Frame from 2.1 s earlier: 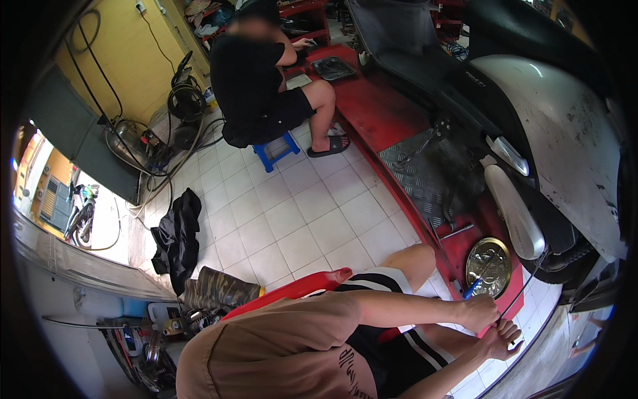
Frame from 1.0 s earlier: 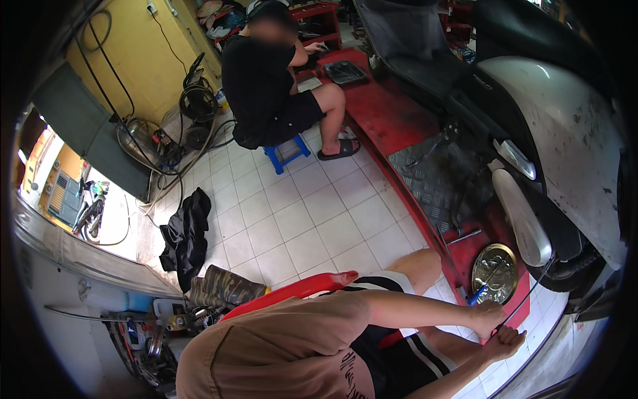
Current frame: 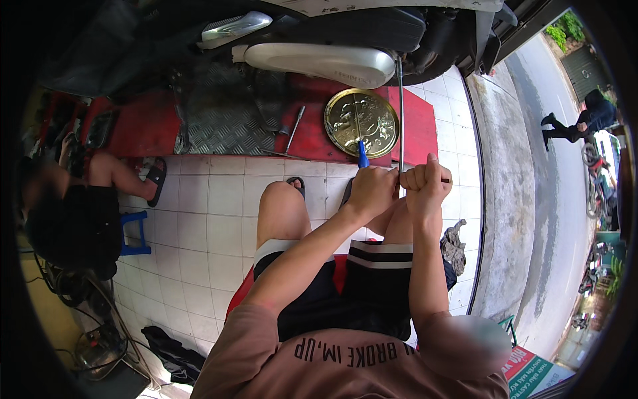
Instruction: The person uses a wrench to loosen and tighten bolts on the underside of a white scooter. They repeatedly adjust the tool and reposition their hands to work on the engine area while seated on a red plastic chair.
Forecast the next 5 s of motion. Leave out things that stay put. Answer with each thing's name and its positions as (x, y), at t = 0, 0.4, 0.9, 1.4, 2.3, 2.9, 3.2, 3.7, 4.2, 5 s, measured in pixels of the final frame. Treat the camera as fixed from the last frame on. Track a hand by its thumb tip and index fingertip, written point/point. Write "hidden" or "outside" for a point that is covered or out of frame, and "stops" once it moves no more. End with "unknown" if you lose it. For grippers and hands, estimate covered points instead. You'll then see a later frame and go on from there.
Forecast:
long T-handle socket wrench: (402, 130) (424, 131) (406, 128) (403, 128) (399, 129) (398, 125) (391, 118) (395, 116) (406, 124) (411, 119)
left hand: (395, 187)/(393, 185) (425, 190)/(420, 189) (407, 190)/(403, 190) (405, 188)/(402, 186) (401, 188)/(397, 189) (402, 196)/(394, 195) (397, 182)/(394, 176) (403, 182)/(402, 174) (410, 193)/(406, 189) (436, 187)/(429, 185)
right hand: (433, 154)/(431, 185) (450, 157)/(454, 188) unknown

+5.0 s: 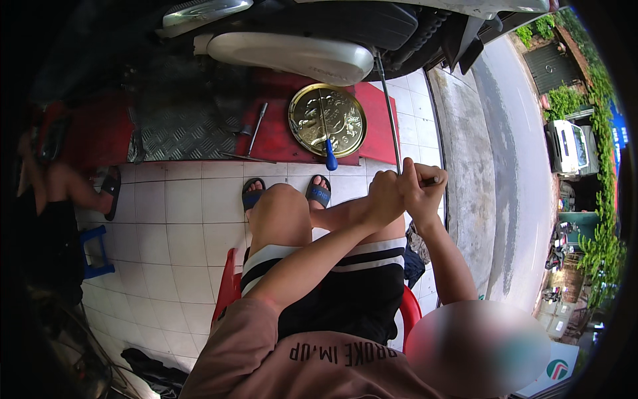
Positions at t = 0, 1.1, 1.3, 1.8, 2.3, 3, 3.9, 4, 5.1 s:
left hand: (414, 188)/(407, 187) (419, 179)/(396, 157) (419, 179)/(396, 156) (413, 182)/(403, 170) (384, 189)/(381, 185) (375, 180)/(365, 176) (374, 179)/(372, 173) (376, 179)/(374, 172) (381, 190)/(370, 188)
right hand: (403, 158)/(416, 189) (420, 190)/(408, 175) (411, 190)/(401, 188) (416, 191)/(412, 185) (423, 156)/(415, 162) (411, 156)/(402, 178) (429, 156)/(421, 185) (432, 155)/(422, 184) (430, 156)/(423, 189)

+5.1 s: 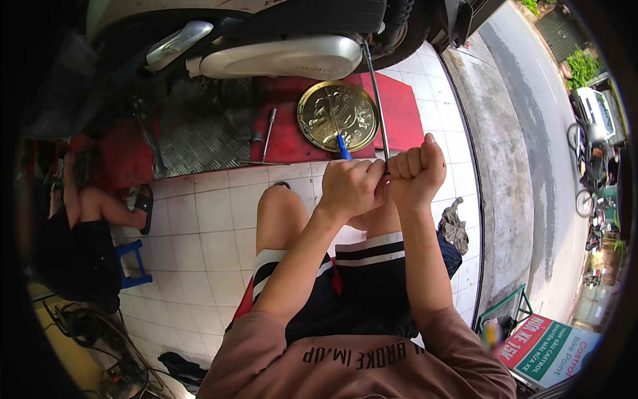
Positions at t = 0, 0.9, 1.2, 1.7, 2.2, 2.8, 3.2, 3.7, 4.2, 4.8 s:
long T-handle socket wrench: (380, 110) (386, 111) (383, 111) (382, 110) (381, 111) (390, 111) (375, 105) (418, 179) (393, 240) (416, 244)
left hand: (388, 178)/(374, 178) (400, 180)/(390, 184) (387, 181)/(376, 183) (387, 183)/(377, 184) (388, 181)/(377, 184) (409, 182)/(402, 184) (388, 177)/(382, 176) (381, 254)/(369, 260) (365, 218)/(354, 227) (373, 215)/(356, 228)
right hand: (430, 135)/(429, 172) (437, 140)/(436, 173) (433, 142)/(431, 176) (429, 142)/(428, 177) (426, 142)/(426, 175) (425, 147)/(426, 180) (388, 146)/(393, 175) (426, 180)/(399, 197) (382, 286)/(388, 283) (404, 289)/(403, 295)

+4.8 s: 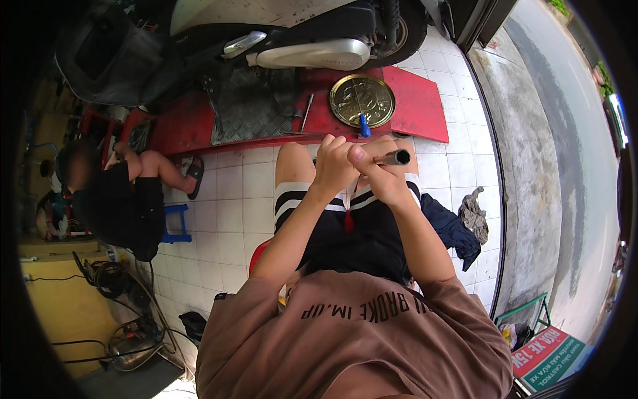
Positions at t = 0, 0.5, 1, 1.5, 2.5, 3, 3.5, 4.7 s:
long T-handle socket wrench: (387, 159) (379, 137) (381, 100) (380, 95) (381, 96) (382, 96) (385, 95) (389, 92)
left hand: (367, 152)/(354, 160) (386, 189)/(373, 186) (390, 132)/(377, 121) (391, 126)/(377, 120) (389, 130)/(380, 122) (392, 138)/(379, 137) (392, 141)/(380, 143) (394, 138)/(387, 135)
right hand: (352, 148)/(364, 172) (386, 85)/(373, 93) (376, 61)/(373, 68) (374, 58)/(372, 64) (374, 57)/(372, 65) (376, 56)/(375, 64) (383, 66)/(382, 73) (384, 60)/(388, 72)

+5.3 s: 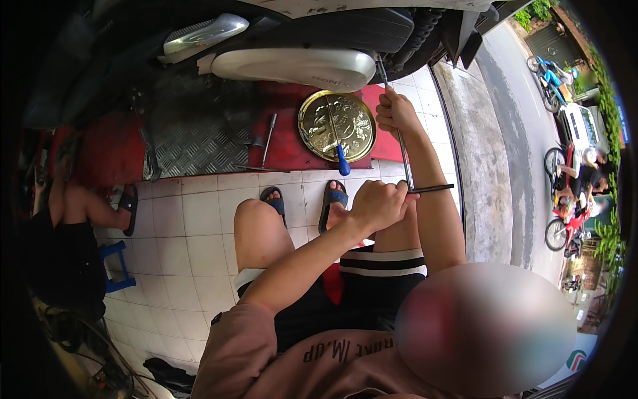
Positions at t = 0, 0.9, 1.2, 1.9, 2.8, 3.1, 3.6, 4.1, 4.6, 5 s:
long T-handle socket wrench: (400, 135) (399, 137) (402, 136) (399, 133) (396, 130) (400, 130) (385, 131) (377, 139) (376, 154) (390, 125)
left hand: (415, 197)/(395, 197) (414, 194)/(393, 198) (418, 194)/(397, 198) (413, 196)/(393, 198) (399, 182)/(379, 182) (402, 183)/(380, 184) (393, 199)/(377, 197) (371, 199)/(364, 197) (375, 183)/(370, 189) (395, 174)/(384, 181)
right hand: (388, 85)/(390, 103) (389, 84)/(392, 102) (389, 83)/(392, 102) (389, 85)/(391, 103) (419, 170)/(416, 171) (423, 170)/(420, 173) (414, 157)/(392, 159) (376, 161)/(370, 168) (403, 149)/(397, 152) (406, 212)/(404, 204)

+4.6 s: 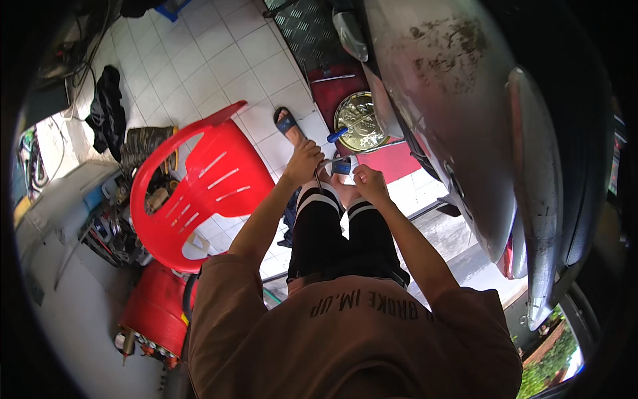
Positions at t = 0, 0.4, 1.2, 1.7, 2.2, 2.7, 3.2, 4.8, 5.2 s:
long T-handle socket wrench: (344, 158) (360, 160) (357, 156) (357, 161) (356, 166) (356, 164) (356, 163) (355, 154) (359, 164)
left hand: (325, 164)/(320, 162) (334, 174)/(327, 168) (329, 165)/(327, 165) (330, 175)/(326, 173) (325, 183)/(325, 171) (317, 180)/(326, 169) (317, 180)/(323, 172) (312, 165)/(325, 165) (321, 177)/(331, 177)
right hand: (354, 175)/(351, 171) (310, 186)/(314, 183) (303, 174)/(318, 183) (310, 184)/(317, 187) (500, 242)/(495, 241) (579, 209)/(572, 198) (589, 202)/(583, 194) (400, 147)/(388, 144) (410, 145)/(401, 142)

